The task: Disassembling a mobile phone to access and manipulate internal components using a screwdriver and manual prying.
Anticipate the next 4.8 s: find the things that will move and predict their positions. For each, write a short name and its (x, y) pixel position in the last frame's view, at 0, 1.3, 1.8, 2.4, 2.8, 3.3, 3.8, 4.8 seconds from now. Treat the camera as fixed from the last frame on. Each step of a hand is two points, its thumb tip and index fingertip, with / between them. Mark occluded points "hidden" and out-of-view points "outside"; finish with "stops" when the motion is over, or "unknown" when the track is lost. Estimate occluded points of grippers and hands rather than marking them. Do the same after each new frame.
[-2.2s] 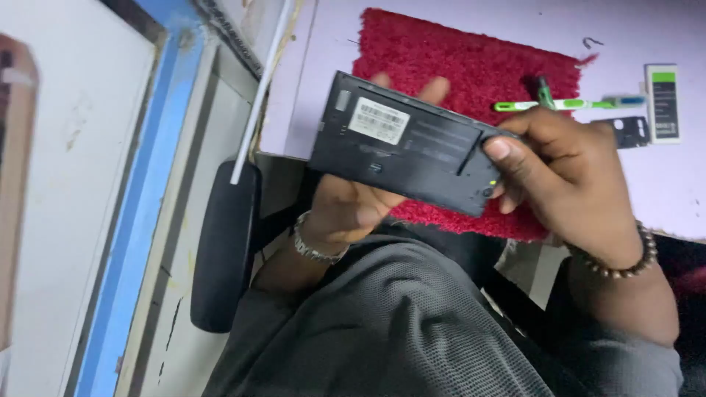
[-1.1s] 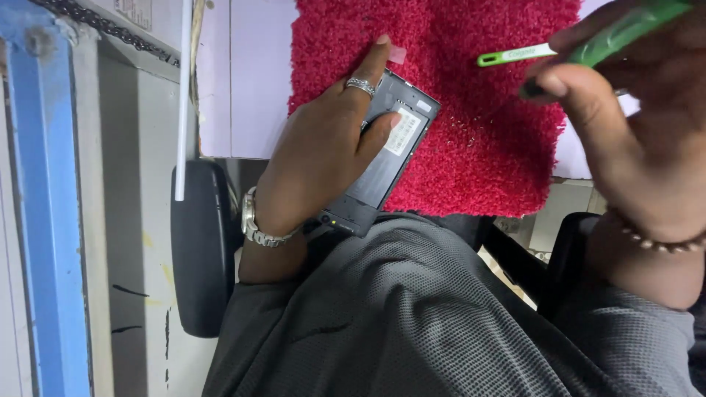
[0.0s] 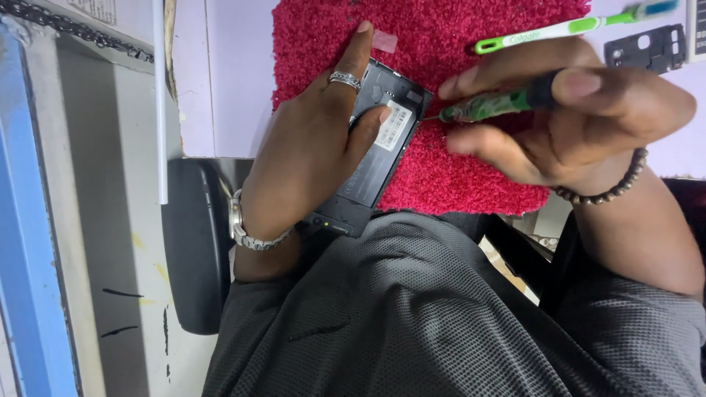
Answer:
green screwdriver: (491, 105) (480, 151) (489, 146) (494, 132) (505, 132) (509, 127) (561, 112) (491, 144)
right hand: (449, 142)/(566, 64) (447, 150)/(548, 97) (492, 120)/(527, 99) (429, 114)/(520, 58) (459, 123)/(476, 85) (439, 124)/(496, 82) (506, 88)/(522, 64) (439, 109)/(450, 143)

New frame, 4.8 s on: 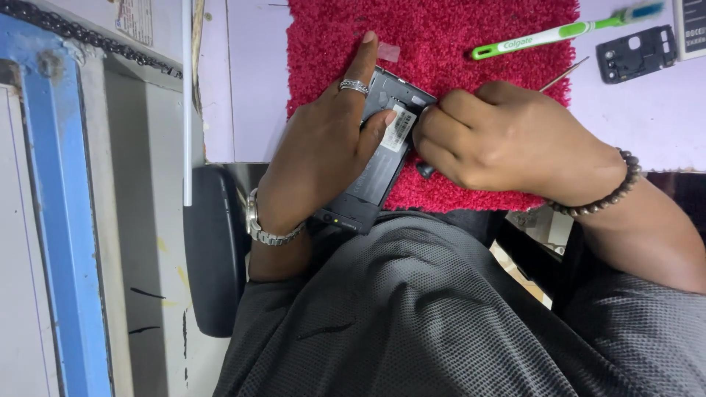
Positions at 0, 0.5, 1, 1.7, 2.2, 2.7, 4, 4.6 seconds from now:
green screwdriver: (485, 130) (493, 121) (588, 111) (481, 140) (468, 151) (455, 163) (443, 159) (459, 156)
right hand: (441, 109)/(453, 140) (479, 119)/(500, 94) (518, 133)/(541, 86) (445, 164)/(496, 132) (449, 207)/(437, 189) (430, 202)/(480, 158) (479, 177)/(466, 161) (485, 163)/(496, 176)

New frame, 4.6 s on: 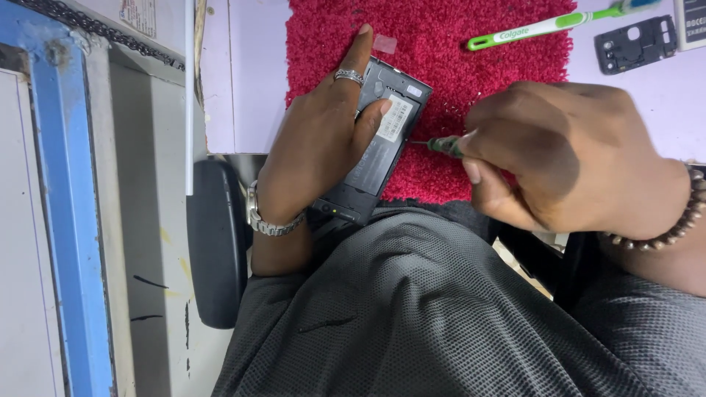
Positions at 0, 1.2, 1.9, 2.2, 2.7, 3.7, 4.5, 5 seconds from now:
black smartphone body: (372, 142) (374, 141) (374, 142) (374, 144) (374, 143) (359, 136) (350, 112) (351, 115)
green screwdriver: (450, 146) (515, 111) (515, 109) (551, 78) (463, 148) (501, 21) (519, 76) (519, 76)
black plastic phone midframe: (359, 160) (362, 159) (362, 160) (361, 161) (362, 161) (342, 137) (351, 120) (357, 114)
left hand: (391, 101)/(363, 29) (391, 104)/(368, 61) (393, 104)/(368, 65) (391, 107)/(365, 40) (389, 104)/(363, 29) (342, 82)/(344, 29) (359, 161)/(330, 53) (371, 162)/(337, 47)
right hand: (475, 152)/(487, 165) (413, 134)/(433, 163) (420, 127)/(431, 154) (432, 121)/(429, 123) (477, 190)/(486, 169) (458, 88)/(509, 40) (370, 201)/(379, 98) (386, 196)/(377, 95)

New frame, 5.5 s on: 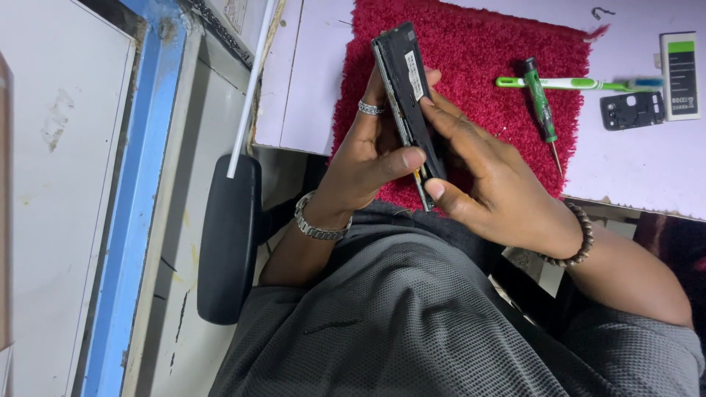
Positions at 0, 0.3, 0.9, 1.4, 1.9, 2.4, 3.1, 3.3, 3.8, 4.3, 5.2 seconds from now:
black smartphone body: (405, 114) (405, 112) (363, 105) (370, 99) (378, 103) (381, 104) (379, 105) (373, 102) (377, 118) (370, 120) (406, 74)
black plastic phone midframe: (410, 114) (410, 112) (346, 112) (358, 108) (374, 109) (378, 108) (362, 118) (353, 120) (361, 141) (354, 144) (381, 90)
small black camera cover strip: hidden hidden (405, 182) (424, 177) hidden hidden (430, 165) (424, 157) (452, 154) (448, 164) hidden
left hand: (417, 155)/(405, 59) (418, 153)/(402, 58) (331, 133)/(369, 44) (363, 138)/(373, 49) (386, 145)/(372, 57) (388, 152)/(374, 55) (366, 141)/(360, 46) (357, 136)/(359, 57) (381, 163)/(363, 84) (375, 168)/(350, 71) (463, 143)/(445, 96)
right hand: (427, 186)/(428, 103) (430, 181)/(428, 104) (447, 170)/(462, 107) (399, 221)/(430, 132) (422, 180)/(446, 128) (424, 186)/(430, 146) (404, 208)/(473, 84) (420, 173)/(415, 118) (435, 163)/(438, 124) (432, 171)/(438, 135) (450, 144)/(461, 110)

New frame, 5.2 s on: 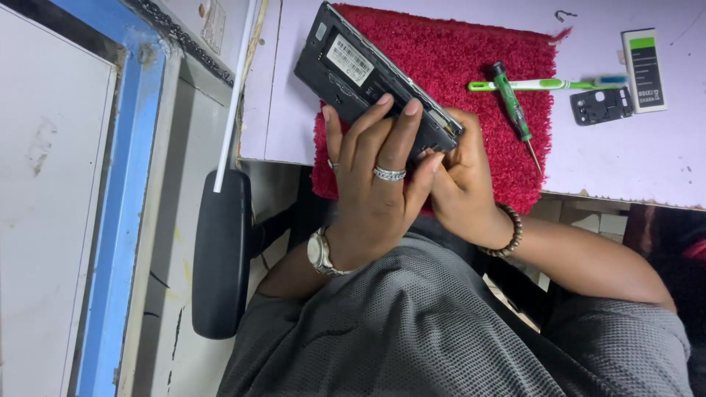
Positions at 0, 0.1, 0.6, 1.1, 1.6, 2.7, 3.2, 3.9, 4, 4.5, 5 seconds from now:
black smartphone body: (379, 88) (378, 89) (384, 79) (378, 84) (423, 88) (430, 195) (431, 195) (432, 192) (434, 194) (427, 196) (425, 196)
black plastic phone midframe: (359, 104) (356, 102) (338, 95) (249, 101) (272, 88) (358, 104) stops
small black camera cover strip: hidden hidden hidden (443, 129) (513, 120) (467, 144) (450, 138) (456, 146) (460, 148) (452, 143) (452, 140)
left hand: (438, 150)/(415, 107) (437, 149)/(406, 100) (402, 149)/(379, 98) (289, 182)/(244, 129) (259, 159)/(236, 110) (389, 192)/(409, 149) (420, 207)/(461, 191) (426, 213)/(454, 191) (425, 214)/(452, 191) stops
right hand: (427, 152)/(436, 118) (428, 151)/(435, 117) (420, 139)/(434, 104) (427, 137)/(434, 101) (494, 125)/(502, 85) (457, 130)/(453, 166) (527, 115)/(491, 111) (488, 164)/(481, 133) (477, 172)/(478, 134) (464, 158)/(473, 132) (464, 157)/(472, 135)

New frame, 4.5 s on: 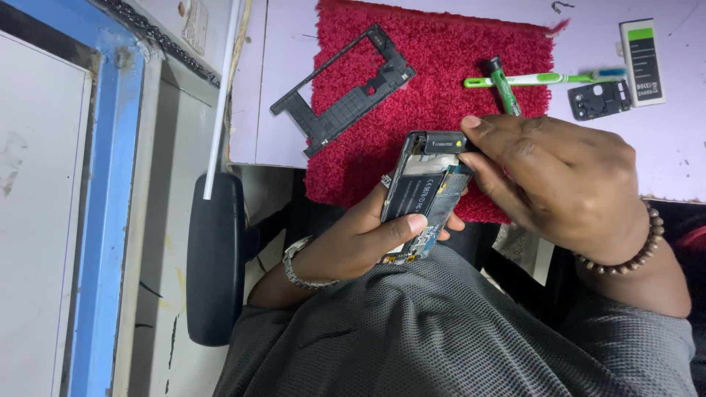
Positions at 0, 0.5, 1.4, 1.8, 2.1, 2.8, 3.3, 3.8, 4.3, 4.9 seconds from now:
black smartphone body: (425, 197) (423, 197) (420, 195) (425, 201) (426, 200) (421, 198) (428, 198) (425, 197) (418, 205) (380, 176)
small black camera cover strip: (450, 142) (450, 140) (441, 132) (447, 141) (447, 142) (444, 135) (458, 136) (453, 139) (440, 151) (388, 120)
left hand: (423, 220)/(451, 191) (423, 221)/(453, 190) (419, 214)/(445, 184) (420, 221)/(448, 188) (419, 222)/(448, 192) (420, 216)/(446, 186) (427, 217)/(452, 189) (426, 218)/(452, 181) (413, 198)/(420, 162) (373, 123)/(373, 118)
right hand: (462, 158)/(472, 131) (463, 157)/(471, 134) (467, 146)/(466, 131) (474, 136)/(468, 152) (477, 139)/(471, 149) (464, 144)/(453, 127) (479, 133)/(470, 136) (456, 156)/(457, 120) (446, 173)/(446, 142) (516, 93)/(518, 64)

